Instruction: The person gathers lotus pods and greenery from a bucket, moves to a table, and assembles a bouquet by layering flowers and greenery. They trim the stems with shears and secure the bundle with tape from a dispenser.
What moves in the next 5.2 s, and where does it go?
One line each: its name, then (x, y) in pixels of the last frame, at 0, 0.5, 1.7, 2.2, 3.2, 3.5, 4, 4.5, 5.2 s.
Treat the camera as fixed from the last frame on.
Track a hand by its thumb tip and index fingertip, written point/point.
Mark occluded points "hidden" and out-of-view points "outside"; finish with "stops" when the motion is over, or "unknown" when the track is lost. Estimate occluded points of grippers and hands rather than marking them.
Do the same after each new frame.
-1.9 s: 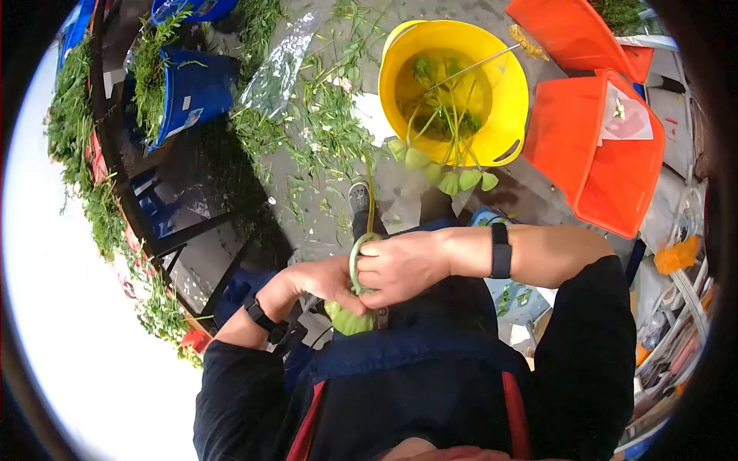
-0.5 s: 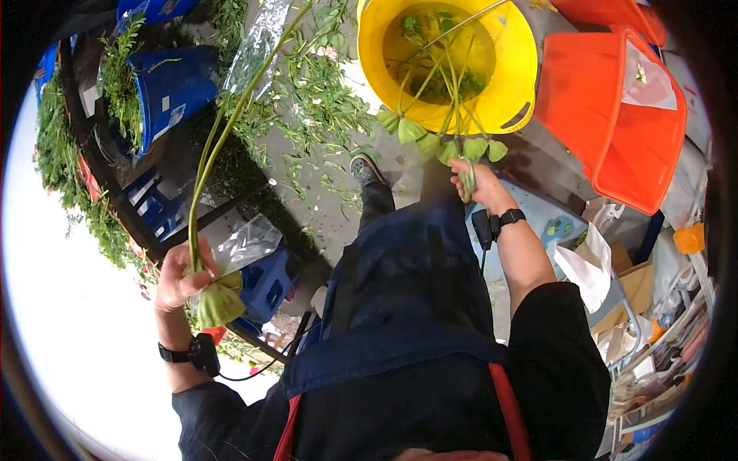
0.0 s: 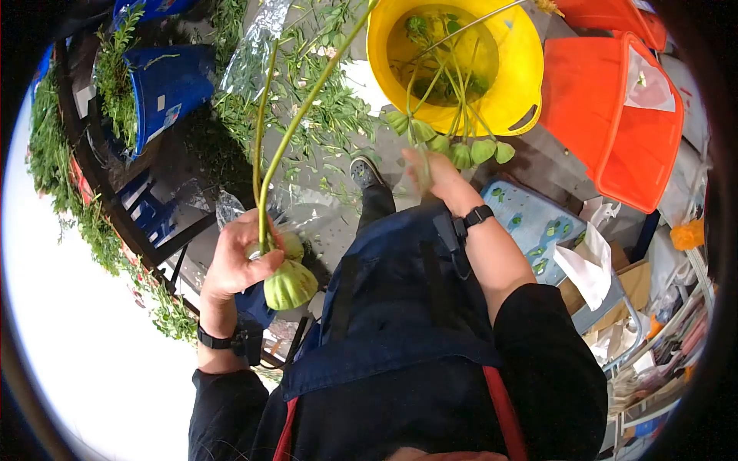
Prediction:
pale green scissors: (423, 171) (440, 190) (458, 185) (440, 182) (453, 173) (494, 165) (477, 173) (472, 162) (433, 147)
pair of long-stemmed lotus pods: (265, 219) (375, 191) (394, 97) (377, 94) (389, 88) stops
clear plastic wrap: (288, 217) (295, 185) (327, 124) (309, 174) (299, 96) (317, 121) (319, 295) (344, 347) (362, 354)
left hand: (279, 259)/(278, 250) (363, 227)/(358, 215) (376, 92)/(369, 89) (305, 129)/(298, 125) (369, 89)/(369, 82) (309, 118)/(299, 106) (303, 287)/(296, 282) (335, 339)/(327, 337) (351, 350)/(345, 348)
right hand: (406, 151)/(409, 159) (428, 172)/(427, 178) (443, 168)/(442, 169) (421, 169)/(428, 168) (440, 154)/(439, 159) (493, 148)/(486, 159) (470, 155)/(468, 166) (456, 151)/(460, 158) (408, 140)/(416, 146)

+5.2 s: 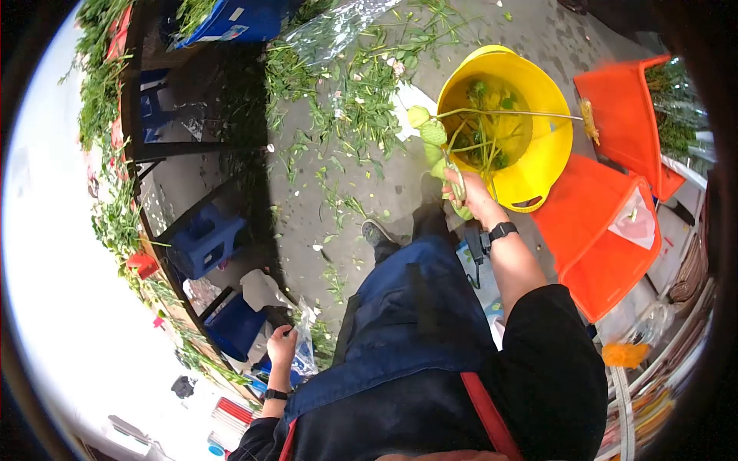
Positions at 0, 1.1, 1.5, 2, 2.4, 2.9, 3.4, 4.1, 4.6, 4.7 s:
pale green scissors: (457, 188) (336, 231) (248, 290) (196, 301) (172, 319) (175, 308) stops
clear plastic wrap: (303, 340) (239, 362) (227, 367) (226, 378) hidden hidden hidden hidden hidden hidden
green lotus pod stem: hidden hidden hidden hidden hidden (130, 305) (129, 274) (128, 277) (138, 274) (140, 270)
left hand: (295, 333)/(288, 328) (226, 358)/(227, 359) (221, 375)/(221, 371) (227, 391)/(229, 390) (220, 412)/(225, 412) (161, 327)/(161, 325) (160, 312)/(161, 310) (151, 313)/(152, 310) (154, 304)/(157, 302) (153, 301)/(157, 300)
right hand: (446, 172)/(446, 180) (305, 251)/(316, 245) (237, 315)/(239, 298) (192, 322)/(189, 308) (170, 334)/(168, 325) (153, 314)/(153, 311) (132, 279)/(128, 276) (124, 293)/(123, 288) (132, 291)/(133, 291) (127, 283)/(128, 282)

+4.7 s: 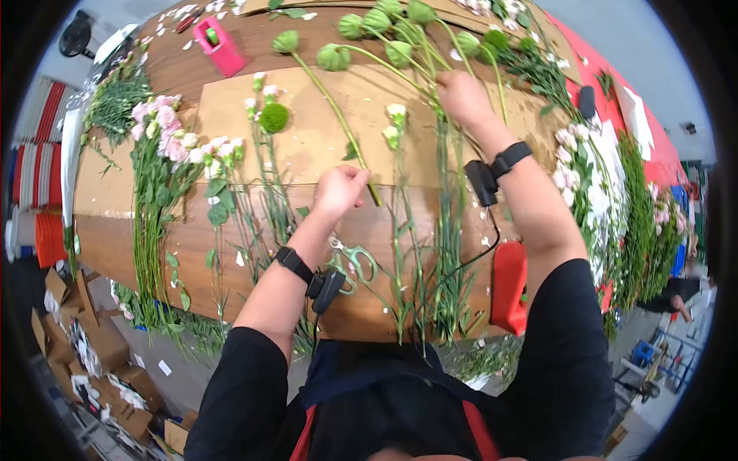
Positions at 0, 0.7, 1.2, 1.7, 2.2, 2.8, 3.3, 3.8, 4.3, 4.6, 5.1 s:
leafy greenery bouquet: hidden hidden hidden hidden hidden hidden (640, 262) (640, 259) (641, 264) (636, 257) (605, 306)
left hand: (367, 173)/(361, 179) (371, 171)/(361, 180) (368, 171)/(358, 180) (368, 171)/(359, 179) (354, 278)/(354, 275) (331, 351)/(334, 347) (511, 351)/(507, 350) (599, 329)/(596, 326) (600, 333)/(597, 333) (603, 333)/(599, 334) (614, 324)/(609, 325)
right hand: (445, 87)/(440, 83) (492, 105)/(498, 92) (478, 117)/(484, 111) (459, 137)/(465, 117) (421, 298)/(430, 294) (557, 332)/(556, 325) (634, 293)/(633, 292) (634, 283)/(632, 284) (640, 274)/(643, 266) (640, 265)/(634, 263) (584, 355)/(588, 352)

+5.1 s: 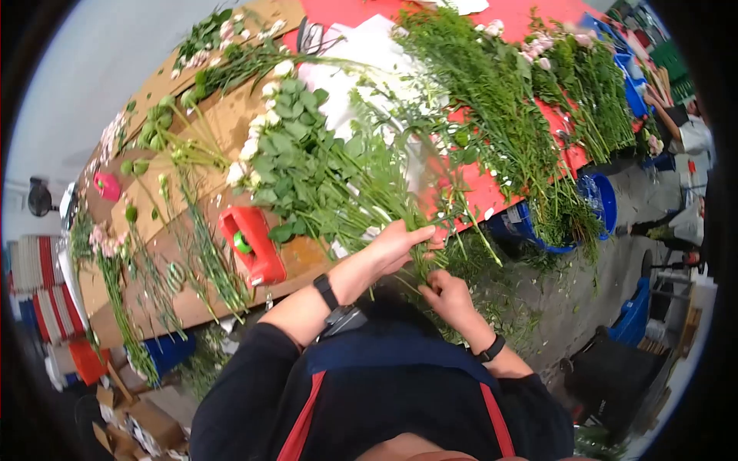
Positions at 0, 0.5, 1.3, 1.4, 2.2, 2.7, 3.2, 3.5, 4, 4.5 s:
leafy greenery bouquet: (392, 207) (371, 228) (357, 215) (358, 211) (361, 201) (360, 209) (367, 195) (388, 203) (354, 208) (351, 205)
leafy green sprig: hidden hidden (501, 130) (499, 134) (493, 109) (512, 112) (534, 108) (443, 173) hidden hidden
large bundle of leafy greenery: (490, 104) (490, 104) (490, 104) (490, 104) (490, 104) (490, 104) (490, 104) (490, 104) (497, 102) (512, 76)
left hand: (432, 225)/(436, 230) (386, 205)/(403, 212) (377, 217)/(388, 218) (381, 214)/(390, 216) (381, 204)/(390, 204) (381, 204)/(390, 205) (390, 191)/(400, 190) (408, 185)/(417, 179) (372, 205)/(383, 205) (371, 199)/(382, 200)
right hand: (423, 288)/(432, 282) (463, 213)/(466, 213) (512, 166)/(513, 159) (505, 173)/(505, 167) (512, 161)/(514, 151) (509, 153)/(514, 156) (530, 211)/(533, 210) (479, 243)/(486, 242) (491, 135)/(509, 118) (545, 105)/(536, 109)

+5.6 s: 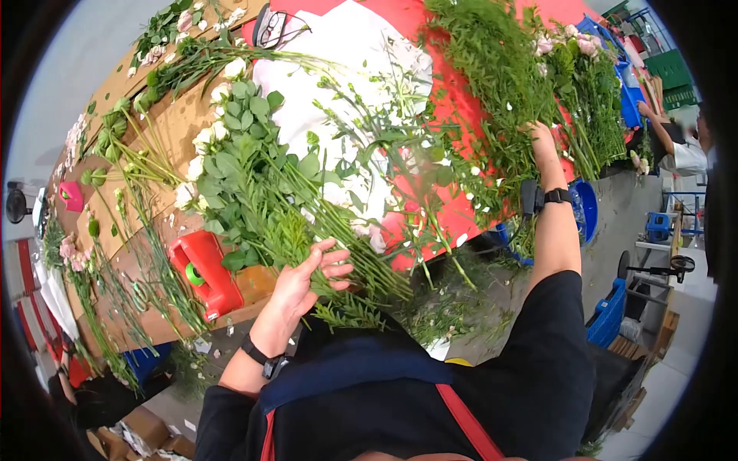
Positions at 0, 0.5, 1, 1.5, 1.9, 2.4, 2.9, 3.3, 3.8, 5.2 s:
leafy greenery bouquet: (294, 248) (304, 234) (303, 263) (356, 214) (307, 274) (329, 272) (310, 281) (259, 309) (191, 374) (176, 350)
large bundle of leafy greenery: (502, 81) (484, 92) (486, 100) (486, 121) (476, 124) stops
white carnation stem: (427, 213) (427, 213) (427, 213) (427, 213) (417, 190) (390, 189) (342, 229) (285, 268) (198, 359) hidden
white rose stem: hidden hidden hidden hidden hidden hidden hidden hidden (263, 237) (186, 294)
left hand: (316, 248)/(333, 242) (327, 239)/(346, 235) (327, 258)/(346, 252) (414, 210)/(379, 170) (302, 238)/(320, 238) (339, 252)/(359, 236) (340, 290)/(352, 259) (242, 322)/(265, 283) (168, 360)/(179, 351) (182, 358)/(197, 347)
right hand: (524, 123)/(518, 121) (543, 146)/(550, 136) (541, 148)/(548, 142) (531, 234)/(545, 214) (428, 212)/(433, 208) (436, 252)/(440, 246) (387, 305)/(386, 303) (333, 328)/(337, 320) (283, 274)/(296, 262) (260, 370)/(256, 362)

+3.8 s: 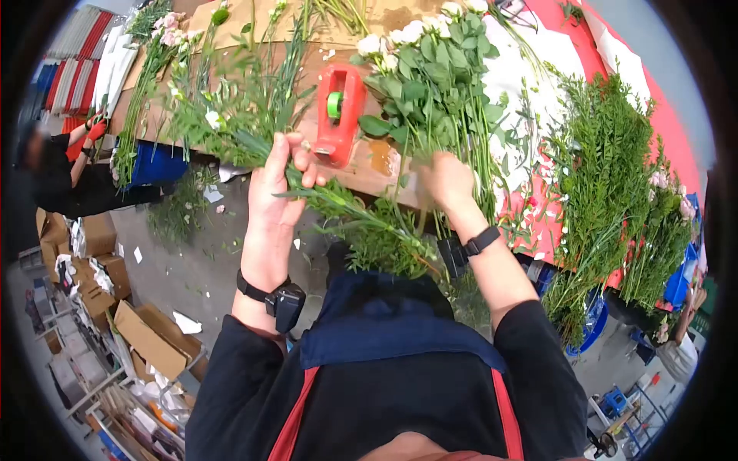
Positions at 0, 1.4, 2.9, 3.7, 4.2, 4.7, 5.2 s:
leafy greenery bouquet: (288, 173) (267, 146) (278, 56) (176, 134) (136, 158) (142, 137) (164, 93)
white rose stem: (432, 127) (334, 107) (270, 32) (158, 113) (130, 142) (134, 118) (157, 77)
green ball dianthus stem: hidden outside outside (125, 112) (92, 142) (107, 110) (140, 56)
left hand: (277, 138)/(300, 141) (279, 154)/(308, 157) (304, 61)/(319, 67) (171, 153)/(182, 149) (142, 171)/(148, 168) (151, 144)/(160, 142) (176, 91)/(181, 97)
right hand: (423, 167)/(438, 168) (345, 230)/(352, 218) outside (206, 176)/(210, 166) (165, 199)/(160, 195) (213, 122)/(219, 120) (239, 67)/(249, 66)

